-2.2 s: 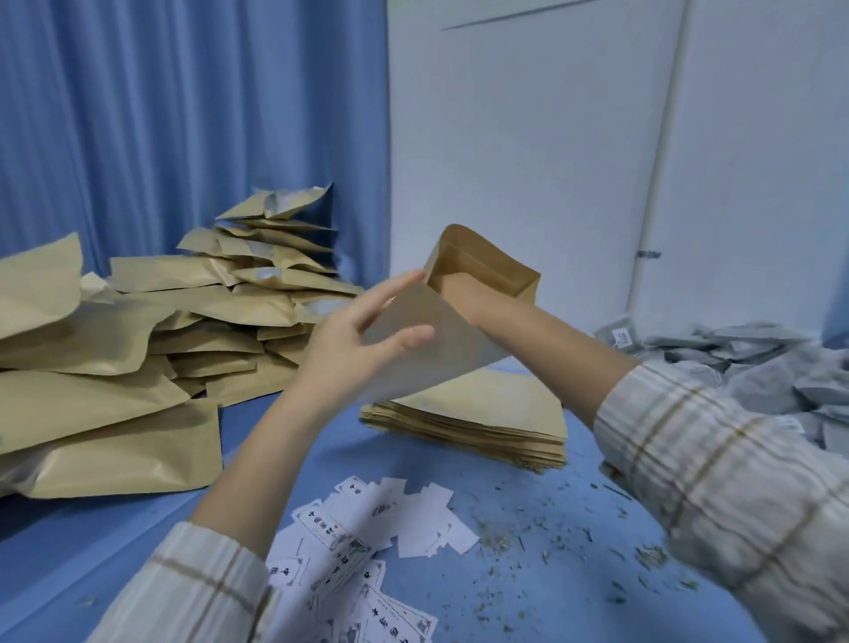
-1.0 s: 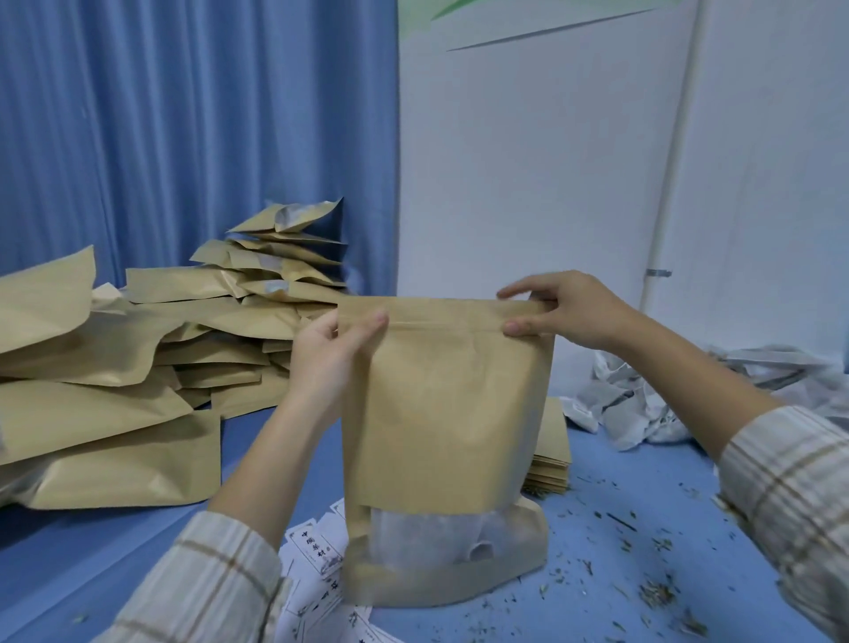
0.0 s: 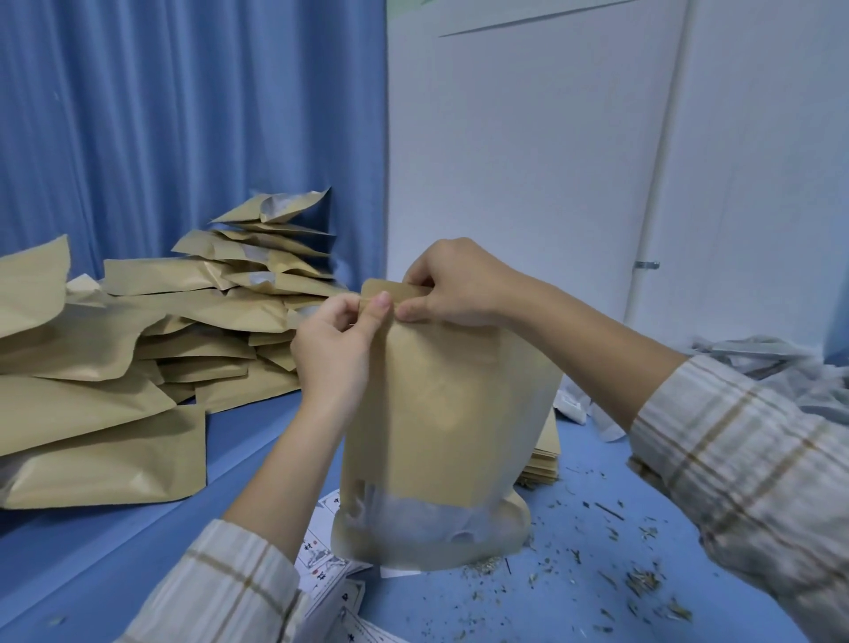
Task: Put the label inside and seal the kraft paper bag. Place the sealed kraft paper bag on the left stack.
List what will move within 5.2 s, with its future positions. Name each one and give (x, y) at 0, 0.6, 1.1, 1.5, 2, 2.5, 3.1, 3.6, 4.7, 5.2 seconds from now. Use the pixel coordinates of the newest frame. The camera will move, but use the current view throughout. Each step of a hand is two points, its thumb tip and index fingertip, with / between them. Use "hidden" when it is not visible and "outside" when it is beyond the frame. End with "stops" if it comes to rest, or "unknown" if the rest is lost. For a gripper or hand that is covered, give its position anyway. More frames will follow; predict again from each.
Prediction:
kraft paper bag with window: (444, 424) (453, 421) (456, 421) (432, 429) (418, 431) (415, 427) (362, 398) (109, 211) (109, 279) (109, 279)
kraft paper bag with window: (548, 435) (548, 435) (548, 435) (548, 435) (548, 435) (548, 435) (548, 435) (548, 435) (462, 402) (411, 363)
left hand: (384, 291)/(380, 319) (373, 304)/(387, 326) (388, 305)/(394, 318) (358, 305)/(363, 306) (342, 307)/(348, 304) (378, 441)/(367, 418) (233, 420)/(260, 428) (106, 336)/(156, 337) (419, 431)/(419, 441) (413, 396)/(425, 391)
right hand: (396, 309)/(420, 316) (393, 315)/(407, 316) (436, 321)/(467, 316) (471, 317)/(491, 321) (498, 317)/(526, 325) (485, 423)/(475, 389) (408, 433)/(407, 418) (127, 245)/(138, 269) (455, 448)/(477, 414) (434, 432)/(422, 412)

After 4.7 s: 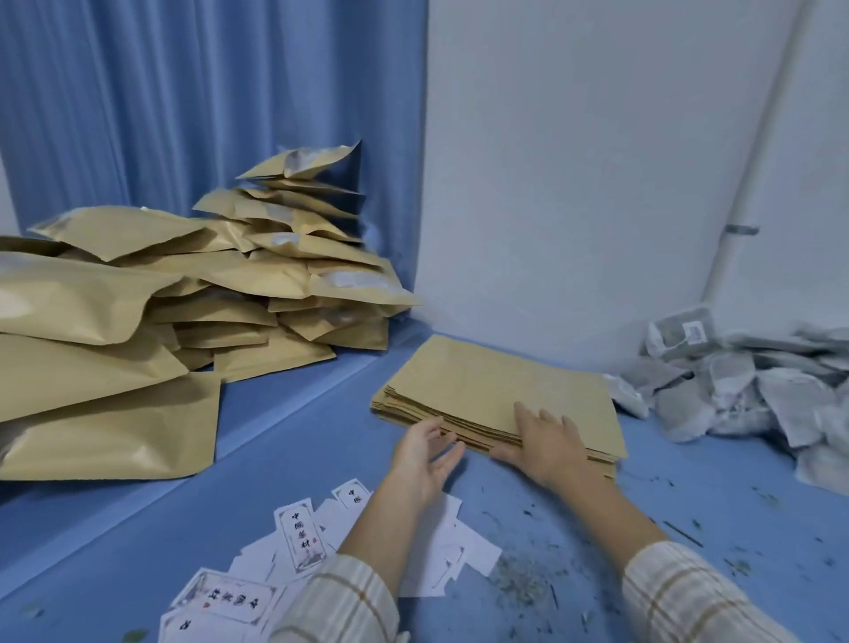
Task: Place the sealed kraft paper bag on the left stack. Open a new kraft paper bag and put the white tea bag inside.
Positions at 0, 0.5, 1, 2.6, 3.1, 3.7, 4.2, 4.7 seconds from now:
kraft paper bag with window: (504, 391) (440, 341) (387, 439) (349, 528) (403, 462) (347, 438) (546, 483) (658, 499)
left hand: (449, 419)/(449, 429) (444, 380)/(458, 374) (310, 444)/(394, 373) (375, 419)/(385, 464) (472, 423)/(469, 434) (506, 447)/(530, 395) (706, 462)/(719, 430) outside
right hand: (490, 440)/(517, 401) (468, 425)/(453, 400) (501, 378)/(488, 382) (473, 413)/(485, 414) (474, 436)/(481, 451) (491, 461)/(499, 472) (693, 466)/(699, 483) outside

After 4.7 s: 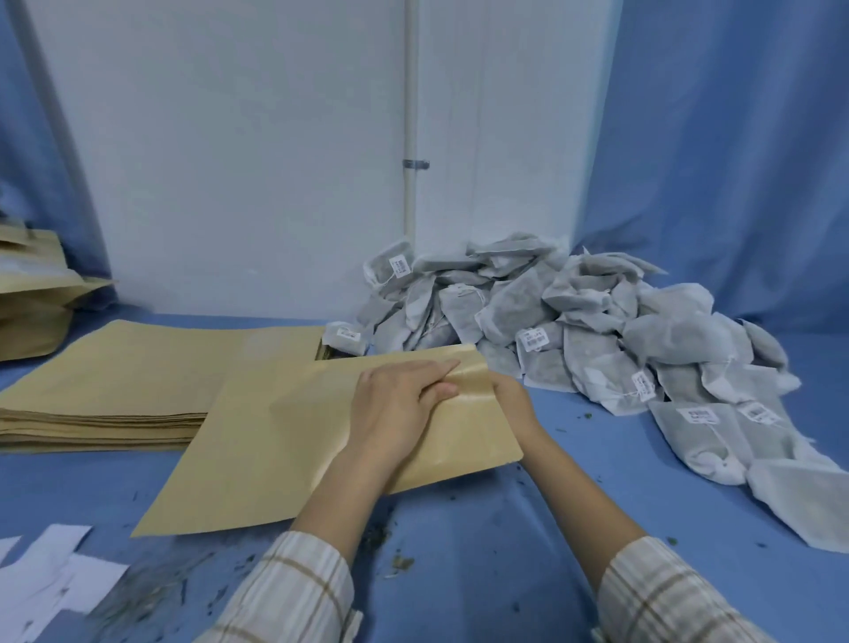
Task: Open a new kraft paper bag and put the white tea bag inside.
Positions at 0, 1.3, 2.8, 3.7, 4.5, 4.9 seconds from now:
kraft paper bag with window: (325, 435) (346, 421) (334, 430) (359, 423) (349, 428) (362, 429)
white tea bag: (606, 369) (522, 378) hidden hidden hidden hidden
white tea bag: hidden (583, 371) (583, 371) (567, 369) (521, 377) hidden
left hand: (456, 378)/(459, 355) (461, 374)/(461, 347) (452, 381)/(452, 355) (478, 387)/(482, 364) (465, 382)/(466, 356) (482, 388)/(485, 365)
right hand: (473, 385)/(474, 398) (532, 366)/(548, 364) (509, 384)/(534, 362) (551, 371)/(543, 360) (529, 394)/(543, 370) (501, 375)/(497, 369)

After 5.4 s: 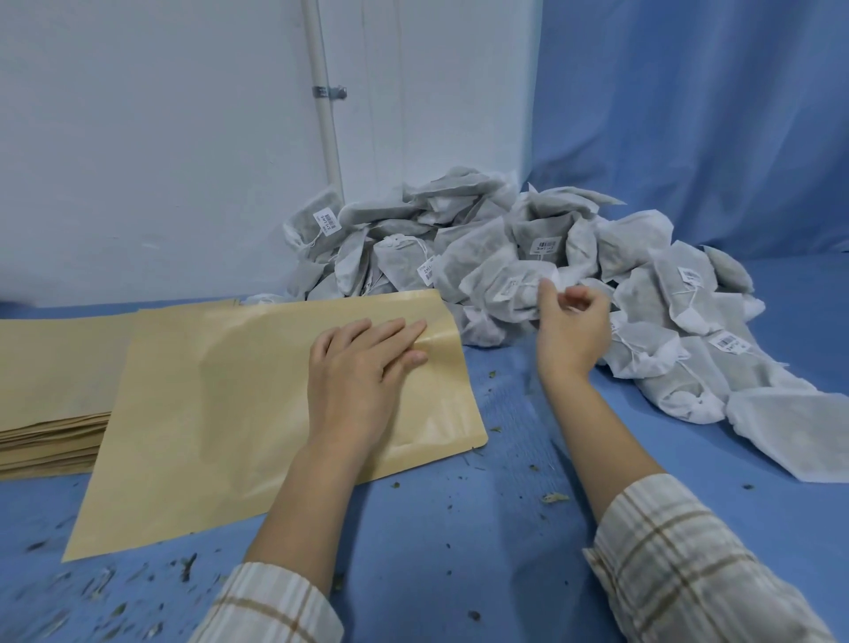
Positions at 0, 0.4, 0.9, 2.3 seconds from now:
white tea bag: (515, 289) (484, 323) (474, 314) hidden
left hand: (418, 348)/(420, 320) (400, 337)/(399, 308) (394, 328)/(395, 297) (406, 330)/(411, 304)
right hand: (545, 283)/(562, 288) (519, 300)/(520, 278) (501, 287)/(509, 267) (477, 307)/(468, 317)

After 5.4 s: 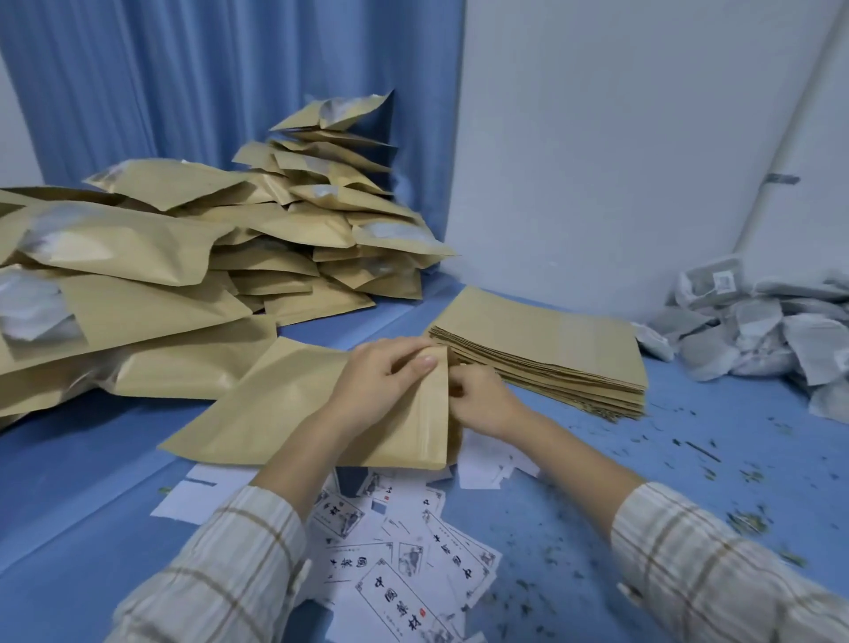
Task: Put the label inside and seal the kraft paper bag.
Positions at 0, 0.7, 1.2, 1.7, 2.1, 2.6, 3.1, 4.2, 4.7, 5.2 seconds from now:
kraft paper bag with window: (318, 404) (323, 410) (339, 403) (360, 384) (425, 312) (477, 316) (530, 386) (562, 375) (573, 370) (568, 362)
white printed paper label: hidden (486, 437) (471, 379) hidden hidden hidden hidden hidden hidden hidden
left hand: (433, 353)/(442, 343) (447, 396)/(398, 322) (409, 344)/(422, 349) (450, 365)/(424, 287) (416, 265)/(423, 237) (420, 165)/(442, 168) (434, 207)/(454, 215) (516, 215)/(500, 227) (516, 205)/(510, 219) (487, 201)/(483, 224)
right hand: (447, 397)/(440, 405) (488, 431)/(489, 421) (511, 371)/(501, 367) (426, 376)/(408, 336) (418, 244)/(438, 198) (584, 205)/(580, 194) (619, 214)/(637, 197) (525, 233)/(539, 231) (520, 226)/(533, 220) (569, 229)/(586, 227)

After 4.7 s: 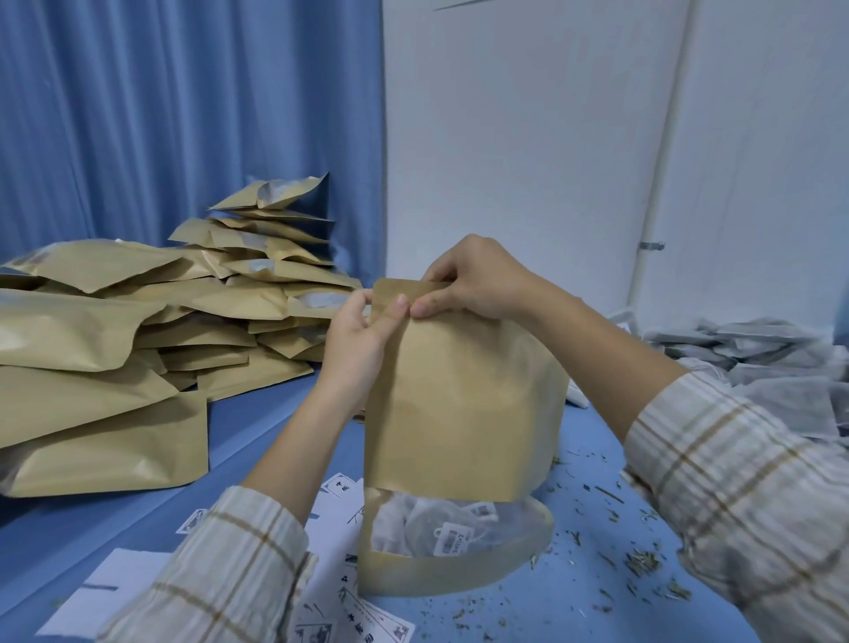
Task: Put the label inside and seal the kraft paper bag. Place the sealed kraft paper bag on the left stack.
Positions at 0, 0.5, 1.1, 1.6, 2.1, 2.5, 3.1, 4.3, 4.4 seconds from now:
kraft paper bag with window: (462, 435) (457, 428) (456, 434) (477, 431) (486, 437) (473, 438) (467, 436) (242, 370) (210, 366)
left hand: (402, 294)/(400, 304) (377, 291)/(374, 311) (378, 291)/(376, 311) (404, 286)/(400, 310) (408, 291)/(419, 315) (386, 298)/(389, 320) (444, 390)/(421, 367) (75, 400)/(161, 383) (63, 402)/(143, 382)
right hand: (406, 311)/(420, 304) (449, 311)/(466, 307) (492, 271)/(544, 308) (420, 245)/(460, 293) (403, 238)/(426, 281) (468, 250)/(501, 298) (538, 254)/(544, 298) (328, 390)/(320, 387) (296, 387)/(291, 384)

